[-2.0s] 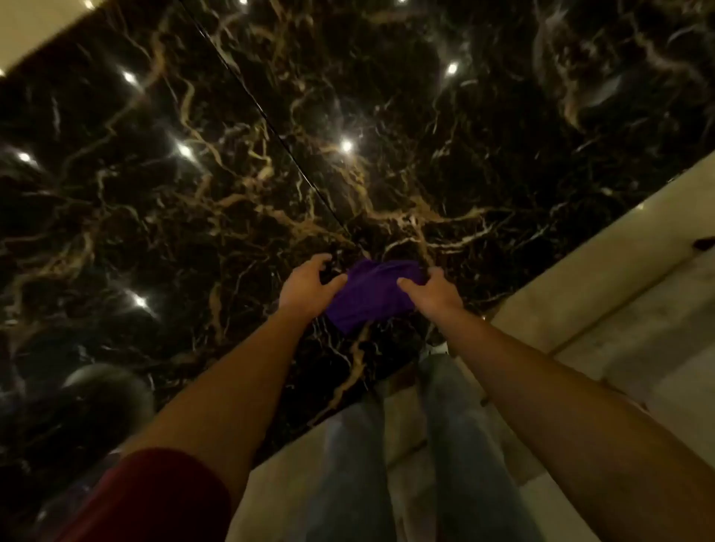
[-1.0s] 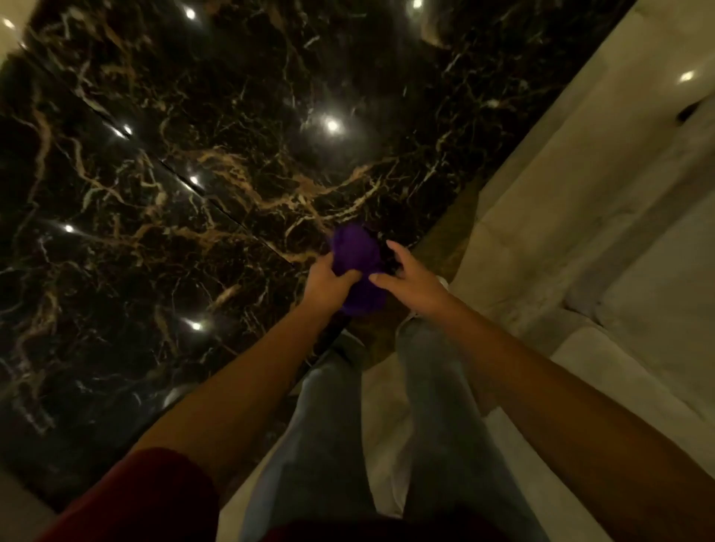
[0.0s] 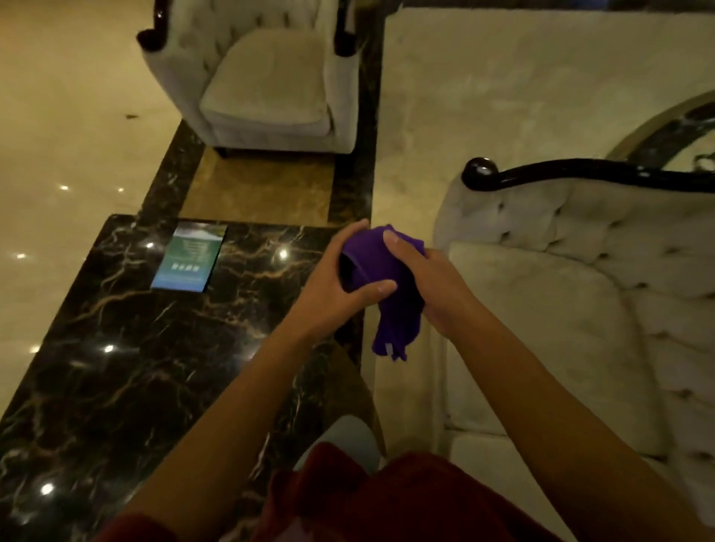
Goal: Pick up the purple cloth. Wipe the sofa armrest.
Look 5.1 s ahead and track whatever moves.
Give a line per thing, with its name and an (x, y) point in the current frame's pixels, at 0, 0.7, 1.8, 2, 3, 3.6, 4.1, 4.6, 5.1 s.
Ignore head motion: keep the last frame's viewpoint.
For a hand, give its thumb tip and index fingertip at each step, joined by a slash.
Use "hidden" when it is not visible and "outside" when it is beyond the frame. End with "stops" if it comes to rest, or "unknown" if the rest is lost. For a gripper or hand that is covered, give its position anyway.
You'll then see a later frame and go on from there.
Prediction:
purple cloth: (387, 279) (434, 116) (502, 137) (502, 146) (479, 157) (497, 161) (537, 161) (578, 160) (574, 162)
left hand: (392, 283)/(366, 226) (435, 113)/(422, 96) (496, 147)/(500, 141) (455, 167)/(451, 158) (463, 192)/(457, 173) (468, 190)/(459, 171) (506, 177)/(505, 154) (533, 178)/(535, 160) (549, 178)/(539, 170)
right hand: (380, 236)/(374, 249) (460, 132)/(447, 161) (505, 132)/(513, 133) (506, 142)/(515, 137) (473, 157)/(482, 157) (490, 161)/(497, 159) (534, 156)/(545, 157) (581, 153)/(592, 154) (575, 151)/(579, 156)

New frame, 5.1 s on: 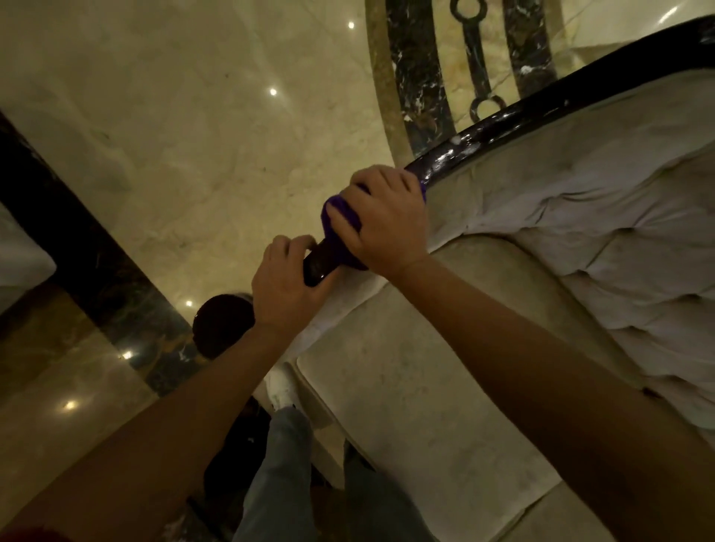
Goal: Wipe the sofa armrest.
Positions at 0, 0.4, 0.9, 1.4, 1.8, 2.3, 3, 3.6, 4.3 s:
purple cloth: (352, 224) (447, 149) (425, 169) (468, 140) (501, 127) (571, 90) outside outside outside
left hand: (337, 263)/(311, 247) (336, 264)/(309, 247) (379, 282)/(372, 223) (378, 287)/(375, 235) (398, 258)/(406, 205) (456, 195)/(468, 145) (591, 141)/(611, 74) (610, 138)/(630, 61) (616, 129)/(631, 63)
right hand: (337, 207)/(351, 199) (440, 122)/(455, 117) (413, 140)/(428, 141) (444, 131)/(459, 133) (485, 103)/(501, 100) (536, 75)/(549, 79) outside outside outside

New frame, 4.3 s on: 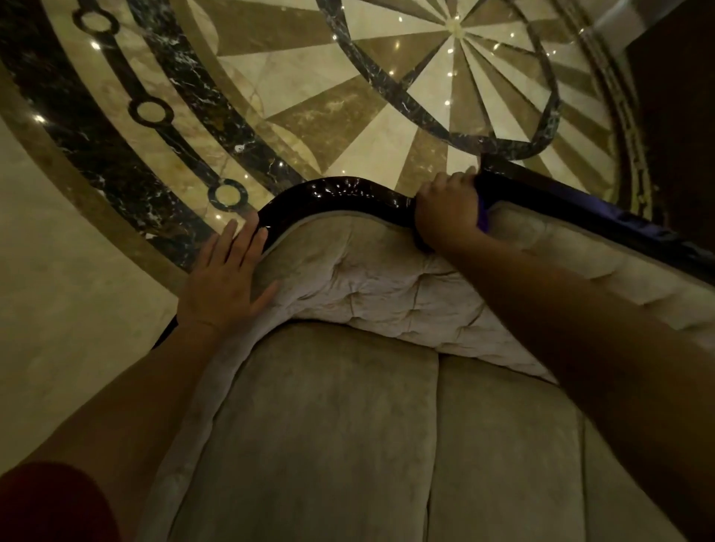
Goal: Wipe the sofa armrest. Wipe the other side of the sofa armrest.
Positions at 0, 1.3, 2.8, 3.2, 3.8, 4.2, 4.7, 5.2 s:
purple cloth: (452, 218) (492, 176) (312, 308) (578, 447) outside outside outside outside
left hand: (276, 279)/(257, 226) (270, 281)/(256, 225) (278, 315)/(292, 298) (658, 478)/(575, 398) outside outside outside outside
right hand: (426, 202)/(439, 198) (466, 202)/(454, 175) (330, 278)/(319, 259) (616, 392)/(608, 378) outside outside outside outside

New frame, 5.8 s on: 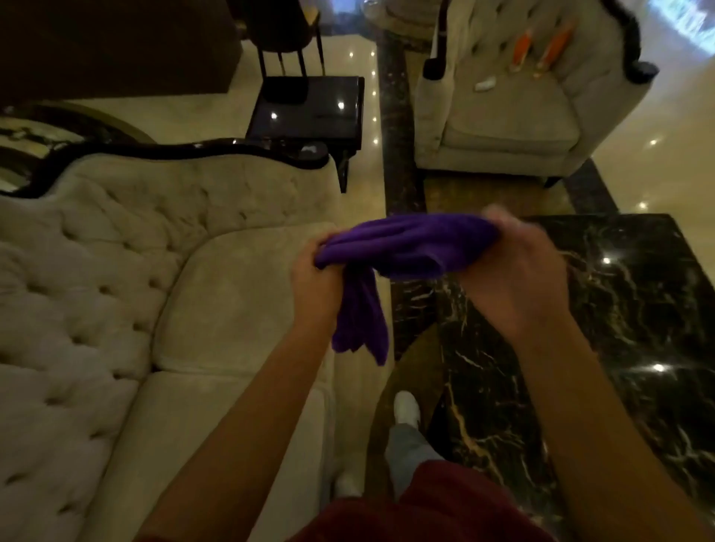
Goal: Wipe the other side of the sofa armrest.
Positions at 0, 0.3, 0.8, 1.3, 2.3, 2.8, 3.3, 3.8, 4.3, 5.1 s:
purple cloth: (391, 255) (403, 177) (390, 88) (357, 44) (322, 112) (304, 148) (265, 137) (233, 136) (202, 137) (131, 140)
left hand: (345, 251)/(350, 236) (388, 155)/(406, 129) (374, 104)/(369, 98) (321, 51)/(343, 64) (287, 134)/(295, 137) (257, 172)/(251, 179) (234, 170)/(228, 181) (218, 168)/(201, 175) (193, 168)/(175, 182) (134, 166)/(114, 170)
right hand: (471, 230)/(463, 223) (429, 192)/(421, 183) (388, 54)/(387, 58) (367, 24)/(360, 14) (318, 109)/(317, 103) (302, 150)/(300, 143) (260, 143)/(259, 131) (229, 144)/(219, 131) (197, 141)/(188, 136) (127, 150)/(116, 136)

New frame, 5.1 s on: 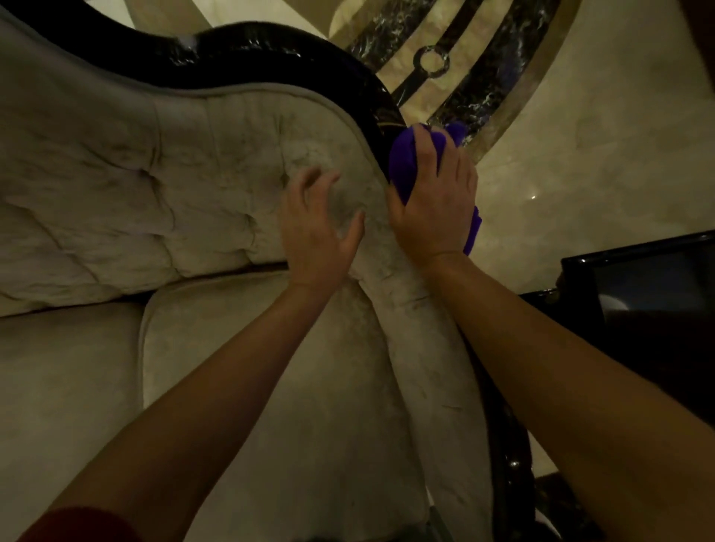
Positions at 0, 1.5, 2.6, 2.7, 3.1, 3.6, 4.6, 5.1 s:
purple cloth: (425, 168) (310, 40) (256, 43) (267, 40) (169, 22) (345, 68) (547, 457) outside
left hand: (359, 209)/(331, 175) outside outside outside outside (140, 146)/(70, 70) (491, 480)/(453, 414) unknown
right hand: (391, 176)/(424, 130) (242, 10)/outside (195, 1)/outside outside outside (308, 39)/(325, 9) (508, 434)/(521, 388) unknown

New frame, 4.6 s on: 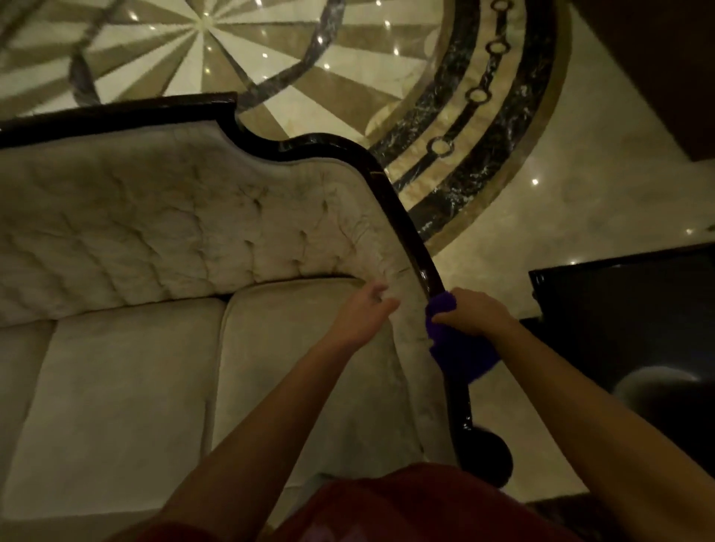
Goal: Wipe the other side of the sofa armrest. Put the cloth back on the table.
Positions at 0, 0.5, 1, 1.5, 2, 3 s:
purple cloth: (458, 338) (224, 442) outside outside outside outside
left hand: (398, 297)/(390, 284) (208, 416)/(193, 402) outside outside outside outside
right hand: (432, 318)/(446, 303) (198, 451)/(157, 420) outside outside outside outside

